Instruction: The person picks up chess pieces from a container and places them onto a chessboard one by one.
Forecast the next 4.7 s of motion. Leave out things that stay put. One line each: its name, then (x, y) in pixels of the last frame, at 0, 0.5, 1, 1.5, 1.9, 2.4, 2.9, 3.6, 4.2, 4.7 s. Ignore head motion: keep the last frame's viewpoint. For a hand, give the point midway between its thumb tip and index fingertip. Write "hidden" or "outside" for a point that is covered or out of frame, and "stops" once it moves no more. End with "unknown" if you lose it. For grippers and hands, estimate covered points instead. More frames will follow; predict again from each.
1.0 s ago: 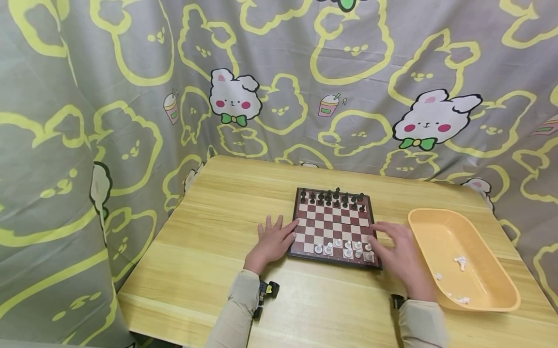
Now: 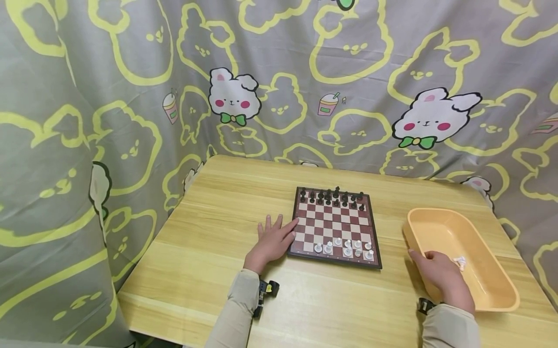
white chess rook: hidden hidden (439, 250) (433, 236) (423, 225) (369, 221) (333, 236) (307, 250) (298, 242) (298, 242)
right hand: (420, 254) (421, 254) (436, 245) (442, 232) (425, 225) (371, 223) (332, 238) (308, 253) (299, 246) (299, 244)

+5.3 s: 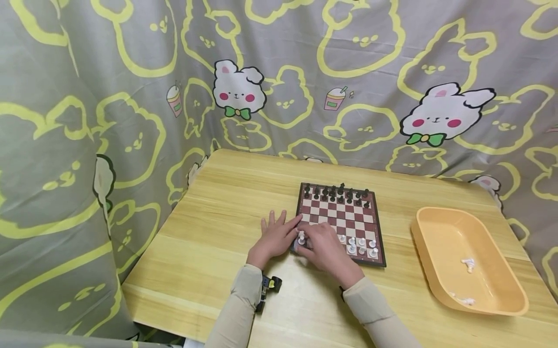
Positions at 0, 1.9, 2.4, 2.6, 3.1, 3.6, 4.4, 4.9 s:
white chess pawn: hidden hidden hidden hidden hidden hidden (409, 223) (356, 230)

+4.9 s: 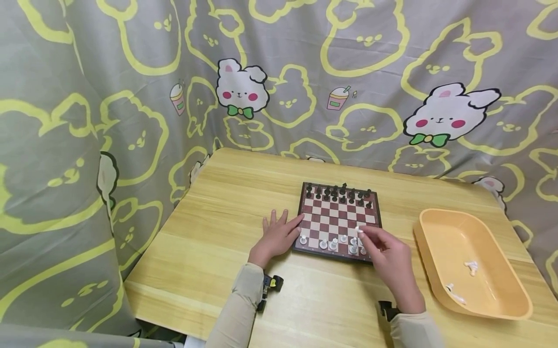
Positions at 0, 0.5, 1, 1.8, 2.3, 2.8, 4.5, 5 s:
white chess pawn: (358, 230) (350, 231) (347, 226) (335, 232) (333, 235) stops
right hand: (364, 234) (353, 233) (349, 228) (338, 233) (336, 237) (335, 237) (441, 282) (443, 278)

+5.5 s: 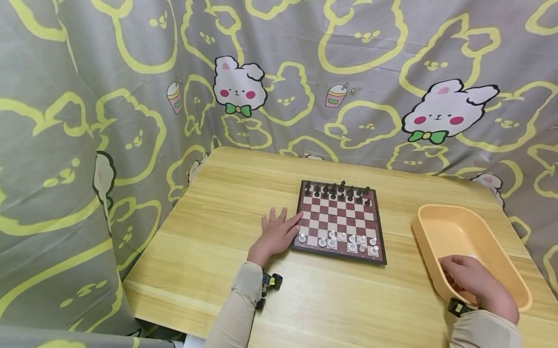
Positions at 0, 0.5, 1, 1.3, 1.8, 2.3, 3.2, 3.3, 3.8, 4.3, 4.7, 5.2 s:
white chess king: hidden (450, 255) (446, 248) (450, 234) (406, 215) (364, 222) (352, 228) (352, 228) (346, 239) (342, 242) stops

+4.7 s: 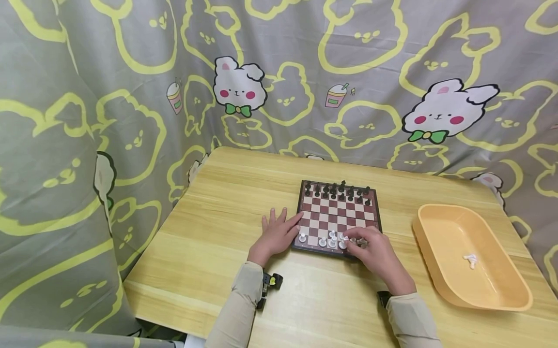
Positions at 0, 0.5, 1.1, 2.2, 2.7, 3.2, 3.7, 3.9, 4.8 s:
white chess knight: hidden hidden hidden hidden hidden hidden (443, 247) (446, 235) (358, 223)
right hand: (347, 241) (346, 242) (372, 224) (435, 251) (428, 258) unknown

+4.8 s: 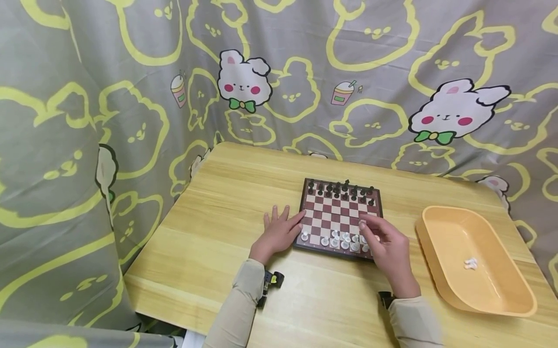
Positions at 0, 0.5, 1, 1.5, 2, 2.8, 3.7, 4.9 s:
white chess knight: (362, 223) (344, 229) (327, 233) (314, 237) stops
right hand: (364, 224) (350, 230) (327, 237) (314, 245) (314, 250) (313, 253) (314, 252) (452, 228)

